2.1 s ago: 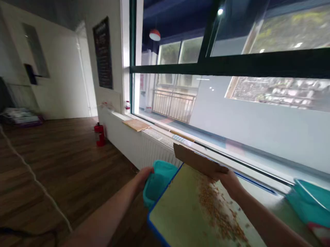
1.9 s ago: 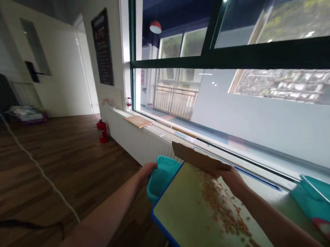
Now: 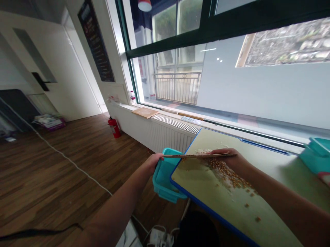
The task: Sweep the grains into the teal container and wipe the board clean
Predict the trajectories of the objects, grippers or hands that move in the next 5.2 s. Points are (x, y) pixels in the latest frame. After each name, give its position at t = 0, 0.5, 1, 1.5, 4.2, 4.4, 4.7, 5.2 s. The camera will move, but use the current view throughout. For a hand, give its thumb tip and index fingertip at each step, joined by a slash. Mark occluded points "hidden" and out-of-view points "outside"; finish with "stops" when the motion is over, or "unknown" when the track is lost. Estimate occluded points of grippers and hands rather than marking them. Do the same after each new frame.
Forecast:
teal plastic container: hidden hidden (164, 178) (168, 178) (167, 183) stops
brown cardboard piece: (199, 156) (195, 149) (212, 168) (193, 165) (305, 213) (286, 223) (265, 213) (248, 206)
right hand: (214, 158)/(210, 155) (213, 155)/(208, 149) (225, 193)/(220, 187) (199, 190)/(198, 178) outside outside outside outside/(261, 242)

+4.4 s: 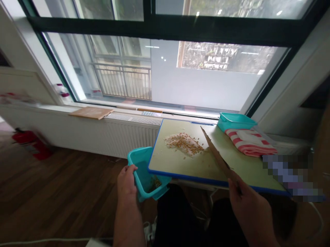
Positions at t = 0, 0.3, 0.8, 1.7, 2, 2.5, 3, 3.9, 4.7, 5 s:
teal plastic container: (146, 174) (147, 175) (147, 174) (150, 180) (153, 183) (154, 186) (152, 186) (149, 186) (146, 181) (145, 173)
brown cardboard piece: (220, 159) (212, 159) (204, 159) (186, 161) (183, 160) (174, 162) (173, 162) (161, 163) (158, 169) (165, 166)
left hand: (135, 166)/(133, 168) (136, 167)/(133, 169) (136, 167)/(133, 170) (137, 174)/(133, 177) (139, 179)/(135, 185) (140, 180)/(135, 187) (139, 179)/(134, 186) (138, 177)/(133, 184) (137, 172)/(133, 178) (135, 164)/(131, 168)
right hand: (231, 181)/(231, 171) (224, 183)/(222, 172) (215, 185)/(213, 175) (191, 185)/(192, 171) (187, 184)/(187, 170) (178, 186)/(178, 173) (176, 188)/(176, 173) (165, 192)/(163, 174) (160, 197)/(159, 178) (168, 190)/(169, 179)

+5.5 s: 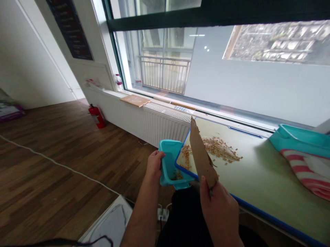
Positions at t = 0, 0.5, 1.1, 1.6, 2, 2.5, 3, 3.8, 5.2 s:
brown cardboard piece: (202, 155) (197, 157) (195, 157) (203, 158) (197, 158) (190, 157) (203, 156) (222, 122) (211, 132)
right hand: (206, 180)/(206, 171) (203, 180)/(203, 171) (199, 181)/(199, 171) (209, 185)/(210, 176) (205, 183)/(204, 174) (193, 185)/(194, 173) (212, 184)/(210, 173) (235, 131)/(231, 130) (233, 140)/(227, 136)

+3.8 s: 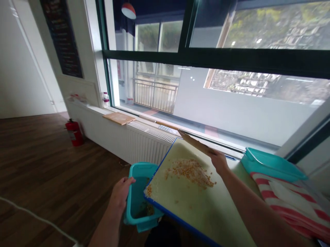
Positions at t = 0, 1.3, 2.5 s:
brown cardboard piece: (197, 144) (186, 155) (190, 159)
right hand: (208, 153)/(206, 152) (205, 163)/(200, 159) (206, 163)/(204, 166)

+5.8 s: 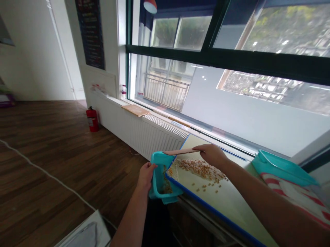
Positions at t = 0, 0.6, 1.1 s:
brown cardboard piece: (181, 152) (180, 162) (182, 167)
right hand: (204, 151)/(193, 149) (203, 160)/(192, 159) (205, 164)/(193, 164)

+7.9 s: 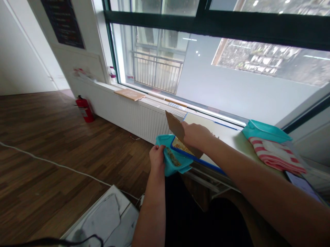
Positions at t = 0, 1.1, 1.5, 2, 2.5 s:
brown cardboard piece: (180, 133) (172, 129) (191, 124) (192, 119) (187, 130)
right hand: (186, 134)/(183, 125) (181, 136)/(176, 126) (198, 127)/(194, 116) (207, 119)/(199, 117) (202, 131)/(196, 130)

